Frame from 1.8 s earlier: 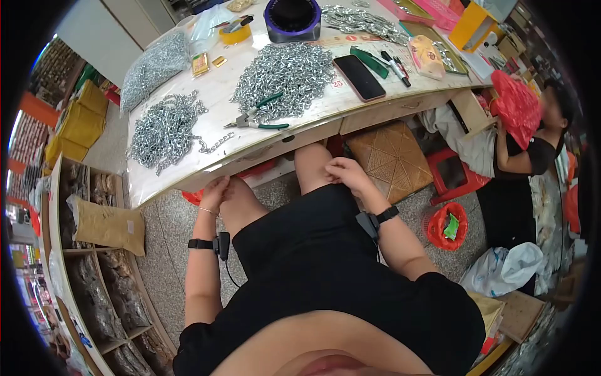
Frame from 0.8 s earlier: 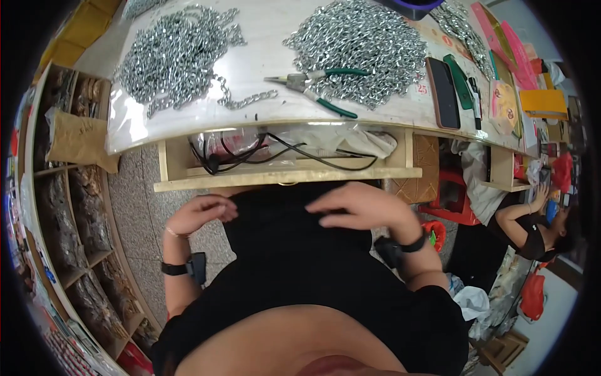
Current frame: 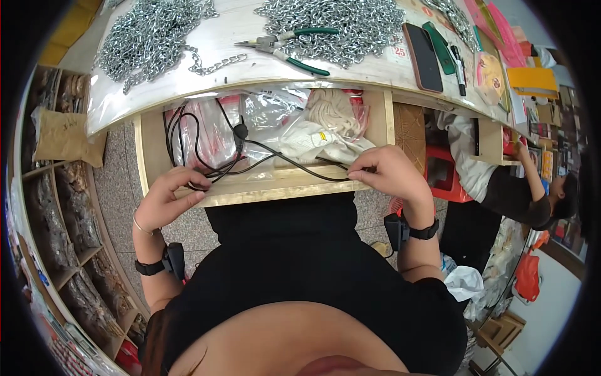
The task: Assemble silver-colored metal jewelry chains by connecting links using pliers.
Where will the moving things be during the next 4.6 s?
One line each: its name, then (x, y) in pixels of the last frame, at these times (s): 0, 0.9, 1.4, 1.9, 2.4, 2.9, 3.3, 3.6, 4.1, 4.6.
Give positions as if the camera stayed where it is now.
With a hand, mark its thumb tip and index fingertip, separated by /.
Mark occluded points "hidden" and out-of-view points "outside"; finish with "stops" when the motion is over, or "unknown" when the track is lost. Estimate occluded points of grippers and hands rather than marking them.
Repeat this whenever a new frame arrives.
white sleeve cover with duck print: (321, 144) (306, 144) (364, 107) (407, 106) (399, 114) (355, 143) (288, 129) (283, 123) (289, 127) (319, 126)
right hand: (355, 176)/(355, 171) (337, 143)/(325, 122) (392, 102)/(374, 98) (406, 126)/(400, 107) (399, 125)/(392, 108) (375, 114)/(349, 108) (348, 138)/(334, 129) (343, 115)/(336, 114) (370, 106)/(365, 111) (409, 102)/(401, 99)

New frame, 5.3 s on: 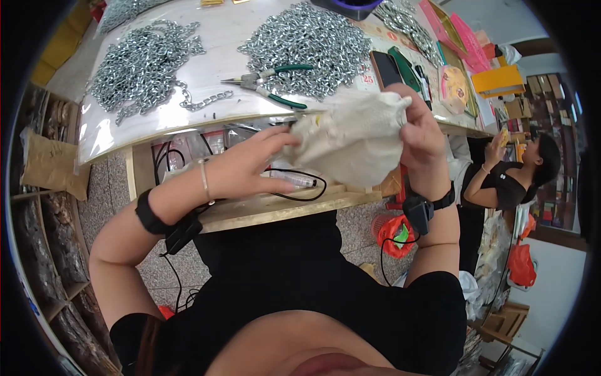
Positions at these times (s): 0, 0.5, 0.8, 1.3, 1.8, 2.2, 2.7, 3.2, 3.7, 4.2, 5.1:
white sleeve cover with duck print: (349, 136) (322, 132) (308, 134) (290, 137) (286, 148) (284, 144) (280, 150) (282, 161) (274, 162) (275, 163) (294, 160)
left hand: (281, 170)/(287, 134) (260, 136)/(263, 132) (236, 120)/(251, 122) (212, 138)/(222, 114) (229, 191)/(236, 135) (218, 181)/(215, 126) (218, 188)/(214, 136) (217, 200)/(223, 143) (207, 204)/(209, 152) (208, 203)/(208, 156) (202, 183)/(210, 145)
right hand: (411, 114)/(384, 86) (389, 103)/(387, 86) (382, 115)/(382, 92) (343, 151)/(357, 100) (347, 153)/(361, 110) (349, 150)/(363, 113) (345, 156)/(354, 116) (344, 162)/(349, 124) (335, 160)/(337, 123) (334, 159)/(337, 122) (358, 131)/(342, 122)

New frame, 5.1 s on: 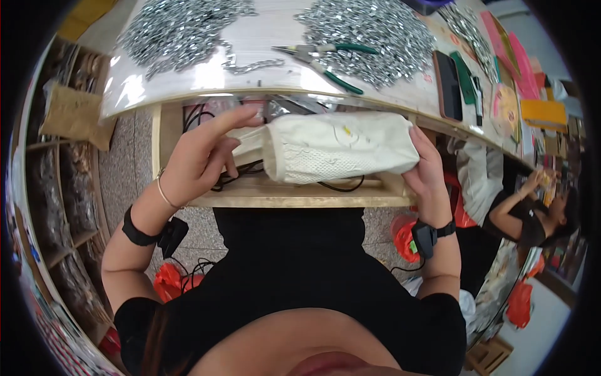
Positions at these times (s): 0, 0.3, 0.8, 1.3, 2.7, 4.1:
white sleeve cover with duck print: (340, 147) (339, 147) (336, 148) (324, 147) (295, 143) outside
second white sleeve cover: (246, 146) (253, 154) (266, 147) (281, 140) stops
left hand: (236, 153)/(252, 114) (248, 147)/(265, 122) (258, 135)/(263, 119) (252, 120)/(259, 104) (191, 109)/(195, 89) (406, 84)/(414, 67)
right hand: (408, 131)/(393, 117) (411, 131)/(394, 117) (400, 155)/(392, 132) (364, 191)/(362, 130) (365, 187)/(340, 159) outside

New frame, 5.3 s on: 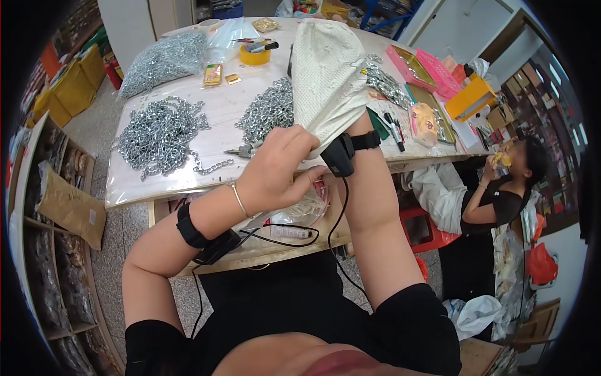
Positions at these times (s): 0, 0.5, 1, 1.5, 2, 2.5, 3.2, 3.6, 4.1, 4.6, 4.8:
wooden desk drawer: (263, 235) (263, 235) (263, 235) (263, 235) (263, 235) (263, 235) (263, 235) (263, 235) (263, 235) (270, 213) (271, 208)
white sleeve cover with duck print: (327, 80) (345, 93) (349, 105) (308, 106) (306, 112) (309, 109) (274, 222) (267, 238) (226, 231) (235, 222) (223, 215)
second white sleeve cover: (241, 216) (241, 216) (241, 216) (241, 216) (241, 216) (241, 216) (241, 216) (241, 216) (211, 218) (222, 206) (202, 202)
left hand: (321, 169)/(315, 156) (336, 192)/(342, 183) (333, 211)/(339, 201) (287, 133)/(279, 105) (274, 152)/(275, 121) (283, 152)/(282, 120) (206, 242)/(207, 235) (219, 240)/(228, 217) (190, 247)/(198, 238) (226, 258)/(235, 224) (220, 252)/(232, 223)
right hand: (317, 50)/(317, 34) (364, 31)/(350, 12) (384, 43)/(346, 6) (286, 79)/(265, 59) (268, 107)/(257, 68) (271, 94)/(260, 61) (354, 190)/(339, 182) (347, 244)/(344, 230) (333, 257)/(340, 242) (329, 246)/(335, 237) (322, 230)/(328, 224)

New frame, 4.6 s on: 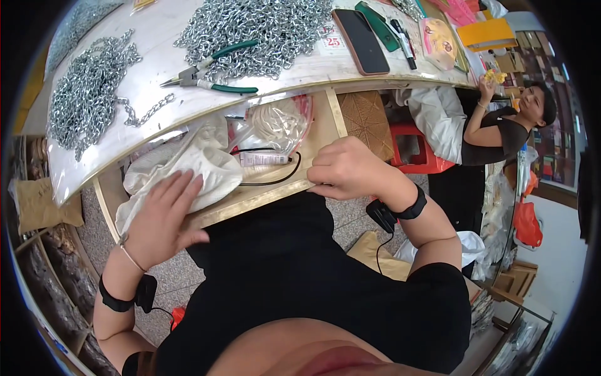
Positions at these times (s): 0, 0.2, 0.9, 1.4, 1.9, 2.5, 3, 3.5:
wooden desk drawer: (230, 169) (228, 162) (217, 126) (216, 124) (215, 123) (231, 119) (229, 130) (234, 137)
white sleeve cover with duck print: (193, 174) (179, 164) hidden hidden hidden hidden (172, 144) (172, 148)
second white sleeve cover: (174, 155) (150, 155) hidden hidden hidden hidden hidden hidden
left hand: (192, 220)/(193, 176) (186, 211)/(191, 173) (149, 181)/(150, 158) (145, 184)/(144, 161) (150, 179)/(142, 156) (155, 174)/(146, 152) (160, 180)/(152, 158) (166, 203)/(166, 157)
right hand: (318, 187)/(326, 178) (308, 167)/(316, 161) (280, 135)/(277, 126) (283, 125)/(274, 110) (279, 130)/(268, 110) (278, 139)/(271, 116) (276, 144)/(275, 135) (278, 154)/(276, 147)

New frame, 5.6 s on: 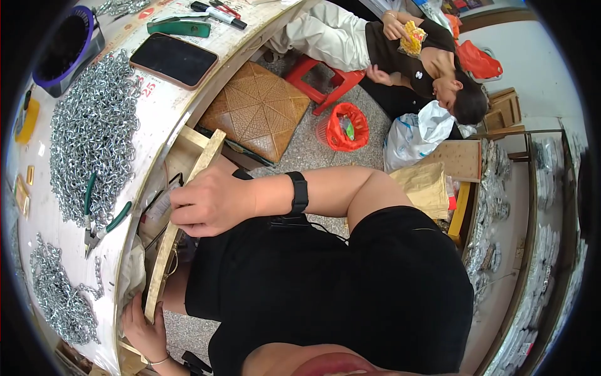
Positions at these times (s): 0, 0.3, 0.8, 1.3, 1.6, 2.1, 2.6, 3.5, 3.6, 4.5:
wooden desk drawer: hidden (164, 225) (162, 226) (156, 232) (153, 237) (150, 229) (149, 232) (145, 224) (144, 222) hidden

